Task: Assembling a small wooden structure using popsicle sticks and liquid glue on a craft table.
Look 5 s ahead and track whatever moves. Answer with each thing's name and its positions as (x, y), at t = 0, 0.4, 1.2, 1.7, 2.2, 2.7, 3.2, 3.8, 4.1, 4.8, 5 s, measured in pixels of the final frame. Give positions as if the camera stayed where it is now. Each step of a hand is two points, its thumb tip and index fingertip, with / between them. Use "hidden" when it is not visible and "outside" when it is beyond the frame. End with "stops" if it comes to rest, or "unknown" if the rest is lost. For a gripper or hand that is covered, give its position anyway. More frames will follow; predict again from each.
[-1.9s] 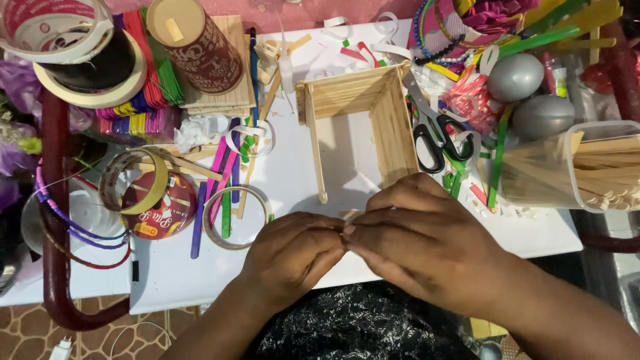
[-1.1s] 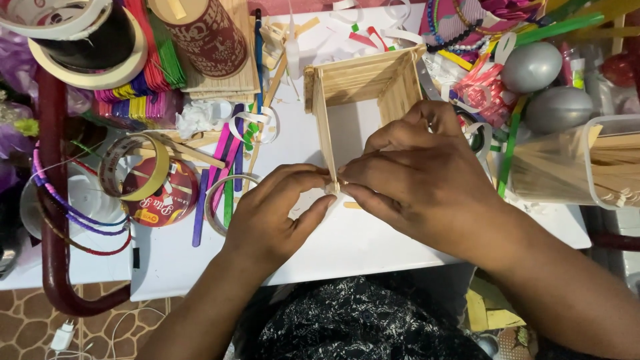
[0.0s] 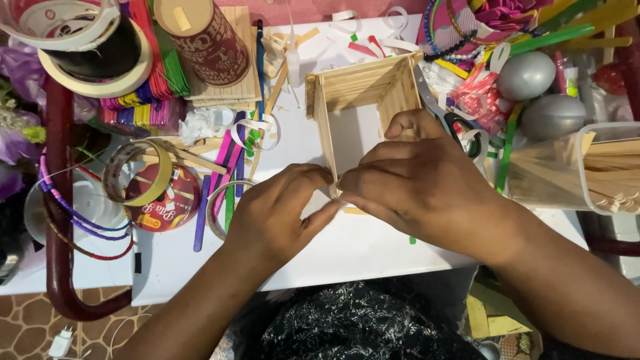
popsicle stick box structure: (368, 112) (371, 102) (384, 81) (385, 79) (384, 79) (383, 79) (384, 82) (386, 81) (385, 75) (383, 72) (382, 71)
plain wooden popsicle stick: (336, 190) (335, 176) (328, 164) (325, 163) (324, 157) (322, 157) (323, 156) (322, 156) (318, 152) stops
left hand: (346, 197)/(328, 183) (334, 183)/(324, 171) (328, 174)/(321, 160) (317, 178)/(315, 159) (322, 172)/(310, 157) (321, 171)/(310, 154) (322, 170)/(311, 151) (323, 170)/(312, 149) (318, 162)/(307, 147) stops
right hand: (339, 194)/(350, 186) (351, 161)/(347, 173) (329, 153)/(344, 160) (333, 147)/(336, 153) (334, 155)/(337, 145) (335, 148)/(338, 144) (329, 163)/(334, 146) (329, 163)/(341, 151) (323, 150)/(343, 146) (322, 146)/(308, 146) (318, 153)/(308, 142)

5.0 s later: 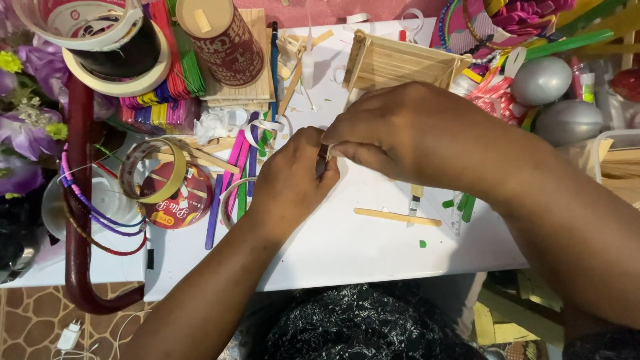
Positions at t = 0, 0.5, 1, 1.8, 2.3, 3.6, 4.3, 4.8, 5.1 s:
popsicle stick box structure: (400, 74) (377, 55) (393, 187) (371, 179) (370, 178) (369, 178) (364, 182) (368, 184) (372, 184)
plain wooden popsicle stick: (330, 152) (328, 147) (360, 100) (367, 110) (369, 117) (366, 124) (369, 126) stops
left hand: (331, 161)/(321, 143) (326, 153)/(319, 145) (311, 130)/(313, 116) (325, 122)/(327, 117) (326, 128)/(330, 120) (320, 134)/(315, 130) (323, 140)/(325, 130) (319, 137)/(318, 127) (319, 135)/(317, 124)
right hand: (336, 154)/(325, 143) (348, 129)/(334, 129) (425, 78)/(417, 72) (417, 111)/(415, 109) (423, 118)/(415, 112) (430, 129)/(433, 122) (431, 132)/(428, 124) (429, 128)/(435, 122) (432, 127)/(441, 123)

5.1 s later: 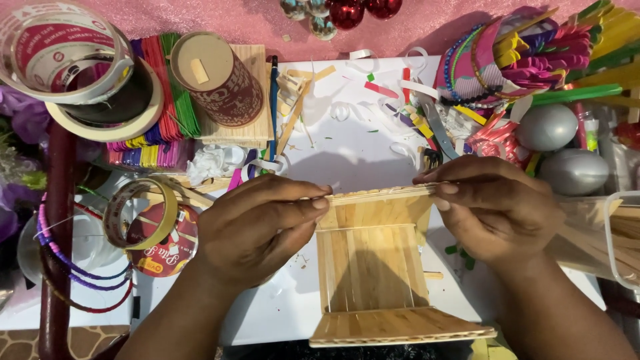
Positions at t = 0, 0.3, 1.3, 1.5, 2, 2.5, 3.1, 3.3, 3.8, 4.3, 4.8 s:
popsicle stick box structure: (378, 265) (379, 263) (379, 262) (377, 262) (375, 264) (359, 248) (358, 249) (356, 249) stops
plain wooden popsicle stick: (378, 195) (373, 193) (375, 190) (375, 190) (379, 199) (363, 199) (364, 200) (364, 197) (365, 198) (365, 202) (359, 202)
left hand: (322, 211)/(320, 204) (320, 216)/(307, 193) (318, 205)/(310, 204) (317, 205)/(318, 205) (327, 203)/(321, 206) (313, 217)/(329, 208) (315, 216)/(329, 210) (313, 213)/(332, 204) (321, 212)/(335, 206) (334, 215)/(347, 209) (346, 217)/(334, 185)
right hand: (441, 198)/(450, 194) (443, 192)/(459, 186) (438, 191)/(446, 185) (436, 191)/(446, 187) (438, 199)/(451, 185) (420, 195)/(423, 186) (418, 206)/(421, 189) (416, 205)/(422, 190) (417, 204)/(423, 189) (413, 210)/(415, 194) (416, 206)/(420, 191)

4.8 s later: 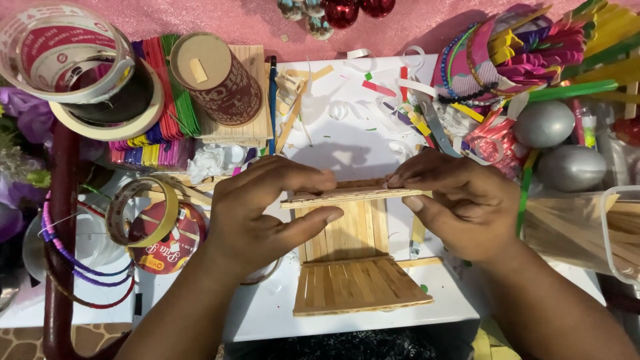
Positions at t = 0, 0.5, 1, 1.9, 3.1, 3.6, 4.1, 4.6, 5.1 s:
popsicle stick box structure: (352, 248) (358, 255) (361, 257) (360, 247) (353, 267) (326, 278) (306, 270) (316, 267) (332, 260)
white glue bottle with long nozzle: (310, 104) (310, 104) (310, 104) (310, 104) (310, 104) (310, 104) (300, 105) (397, 108) (458, 168)
plain wooden popsicle stick: (356, 197) (366, 218) (376, 226) (372, 237) (352, 238) (315, 232) (297, 229) (308, 229) (326, 219)
left hand: (343, 212)/(330, 181) (357, 224)/(349, 211) (357, 241)/(348, 208) (355, 243)/(362, 225) (352, 242)/(354, 224) (325, 235)/(317, 222) (306, 232)/(296, 219) (313, 230)/(307, 219) (330, 223)/(324, 207)
right hand: (412, 201)/(416, 186) (399, 219)/(396, 193) (414, 228)/(404, 206) (421, 241)/(404, 215) (413, 237)/(392, 207) (342, 139)/(343, 106) (288, 125)/(307, 101) (383, 112)/(382, 107) (448, 174)/(447, 148)

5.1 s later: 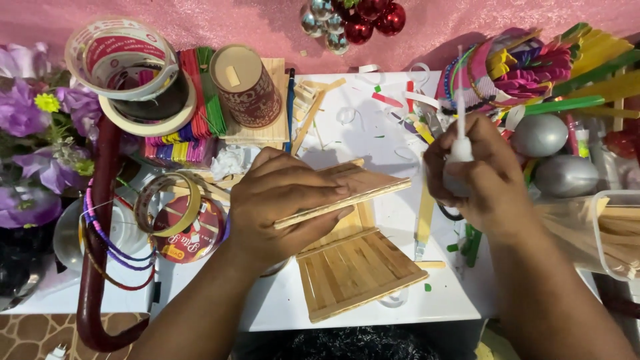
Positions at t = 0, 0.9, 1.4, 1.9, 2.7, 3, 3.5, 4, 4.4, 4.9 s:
popsicle stick box structure: (348, 240) (339, 221) (347, 222) (355, 222) stops
white glue bottle with long nozzle: (460, 162) (539, 130) (580, 141) (576, 168) (569, 176) (568, 176) (570, 193) (573, 194) stops
plain wooden popsicle stick: (343, 204) (324, 198) (327, 196) (338, 196) stops
left hand: (346, 209)/(342, 192) (325, 199)/(323, 187) (330, 198)/(328, 181) (342, 196)/(337, 186) (346, 196)/(345, 186) stops
right hand: (451, 170)/(450, 147) (527, 146)/(537, 128) (588, 164)/(536, 152) (598, 191)/(563, 157) (584, 196)/(549, 168) (586, 198)/(550, 168) (589, 224)/(550, 180) (591, 225)/(555, 186) (591, 223)/(560, 184) (589, 227)/(562, 191)

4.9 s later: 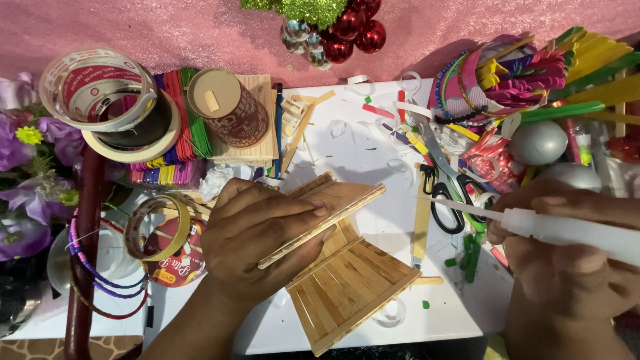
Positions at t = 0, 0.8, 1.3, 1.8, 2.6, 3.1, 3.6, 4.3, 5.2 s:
popsicle stick box structure: (338, 256) (338, 256) (340, 256) (340, 257) (340, 257) (340, 258) (340, 258) (339, 258) (340, 280)
white glue bottle with long nozzle: (568, 232) (566, 233) (571, 233) (564, 238) (568, 232) (569, 234) (564, 239) (569, 230) (607, 191)
plain wooden popsicle stick: (322, 227) (323, 227) (323, 227) (323, 228) (323, 229) (323, 229) (323, 228) (321, 230) (329, 302)
left hand: (325, 224)/(322, 215) (325, 225)/(322, 215) (326, 225)/(324, 216) (326, 225)/(324, 216) (325, 226)/(323, 216) (324, 226)/(321, 216) (326, 224)/(322, 217) (325, 226)/(320, 216) (324, 300)/(329, 284)
right hand: (586, 258)/(557, 213) (580, 257)/(554, 206) (595, 258)/(561, 211) (573, 260)/(546, 207) (583, 256)/(552, 204) (587, 261)/(552, 209) (575, 269)/(547, 208) (578, 251)/(551, 204) (623, 238)/(586, 184)

